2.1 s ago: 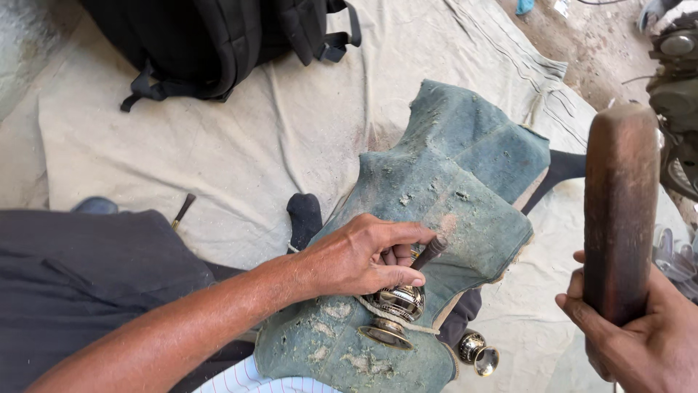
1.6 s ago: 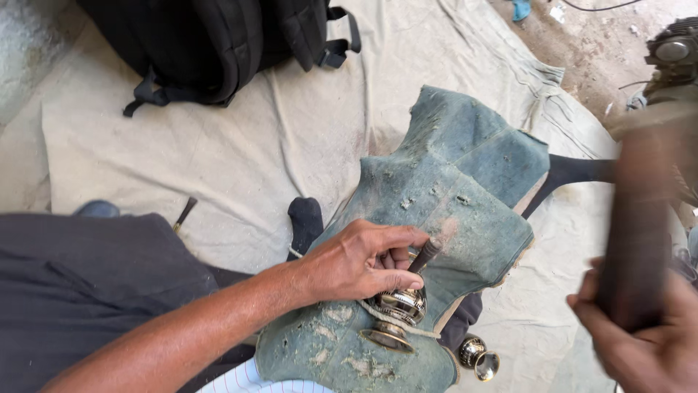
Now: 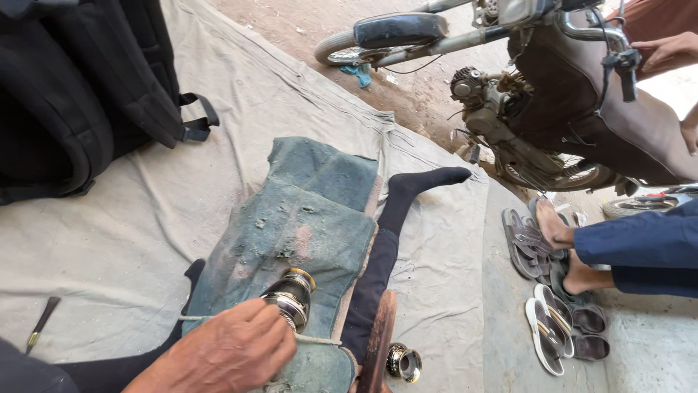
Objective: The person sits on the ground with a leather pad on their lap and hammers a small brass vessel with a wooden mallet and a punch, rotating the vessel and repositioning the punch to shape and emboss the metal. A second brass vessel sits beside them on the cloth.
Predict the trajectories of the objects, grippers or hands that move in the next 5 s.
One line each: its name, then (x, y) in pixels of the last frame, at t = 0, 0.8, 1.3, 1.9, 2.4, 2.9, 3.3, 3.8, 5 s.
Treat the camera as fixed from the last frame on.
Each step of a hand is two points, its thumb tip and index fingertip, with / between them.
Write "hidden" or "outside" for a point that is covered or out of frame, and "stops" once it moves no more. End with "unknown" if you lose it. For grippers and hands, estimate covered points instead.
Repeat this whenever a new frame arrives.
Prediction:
wooden mallet stick: (376, 347) hidden hidden (355, 325) (447, 338) (417, 333) (392, 343) (430, 328) (414, 335)
dark steel punch: hidden hidden hidden (283, 256) (332, 282) (342, 297) (341, 295) (340, 296) (336, 292)
small engraved brass vessel: (286, 303) (308, 306) (308, 306) (288, 289) (294, 295) (291, 308) (289, 307) (291, 304) (283, 303)

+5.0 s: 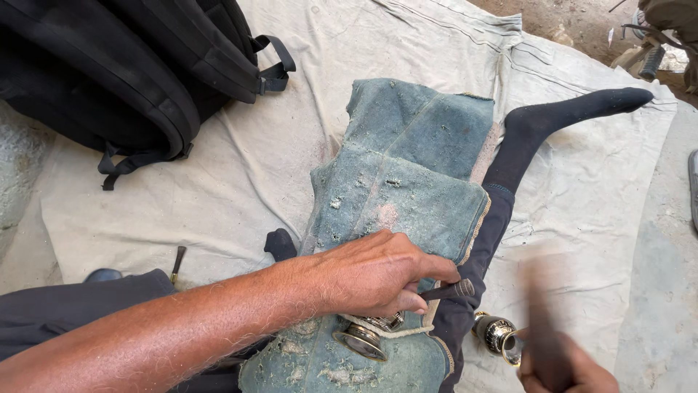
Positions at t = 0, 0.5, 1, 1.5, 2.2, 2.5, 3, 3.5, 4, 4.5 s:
wooden mallet stick: (545, 325) (625, 324) (638, 322) (650, 327) (556, 303) (639, 297) (558, 316) (660, 315) (676, 357) (675, 318)
dark steel punch: (445, 291) (443, 292) (442, 289) (439, 287) (439, 286) (438, 285) (436, 286) (429, 281) (443, 283) (445, 292)
left hand: (420, 315)/(454, 277) (421, 315)/(456, 278) (420, 316)/(454, 274) (415, 314)/(445, 277) (416, 314)/(448, 274) (417, 313)/(447, 273) (413, 315)/(444, 274) (411, 313)/(436, 269) (418, 309)/(450, 271) (419, 319)/(454, 279)
right hand: (519, 370)/(528, 336) (539, 357)/(557, 336) (547, 345)/(571, 329) (563, 352)/(583, 346) (561, 365)/(566, 322) (567, 351)/(584, 324) (568, 362)/(573, 324) (584, 334)/(609, 317) (609, 355)/(648, 294) (566, 363)/(590, 324)

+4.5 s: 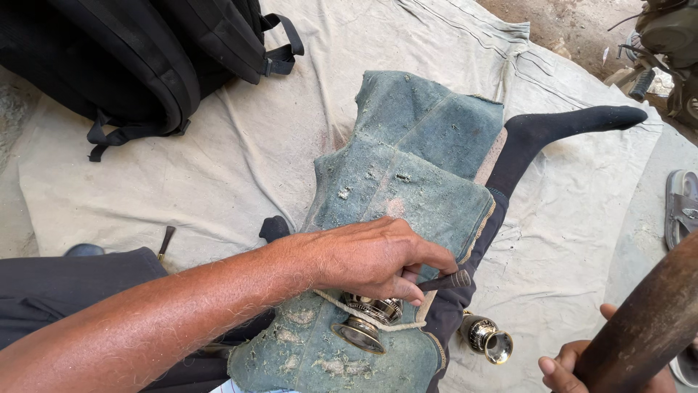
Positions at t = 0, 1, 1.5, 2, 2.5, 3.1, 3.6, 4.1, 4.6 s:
wooden mallet stick: (643, 322) (482, 299) (471, 298) (427, 304) (498, 309) (464, 332) (477, 332) (528, 336) (511, 318)
dark steel punch: (443, 283) (338, 251) (342, 251) (351, 260) (431, 270) (437, 297) (438, 296) stops
small engraved brass vessel: (372, 311) (369, 286) (364, 282) (362, 283) (360, 308) (345, 319) (345, 321) (350, 315) (354, 313)
left hand: (417, 307)/(452, 271) (330, 279)/(341, 256) (334, 283)/(340, 253) (337, 288)/(347, 253) (414, 301)/(428, 265) (410, 314)/(447, 286) (411, 304)/(448, 284) (411, 311)/(450, 283) (409, 310)/(444, 281)
right hand: (541, 359)/(566, 324) (421, 356)/(436, 297) (416, 359)/(438, 293) (381, 354)/(410, 295) (439, 364)/(467, 330) (430, 372)/(446, 349) (447, 374)/(460, 337) (461, 363)/(482, 336) (465, 358)/(478, 331)

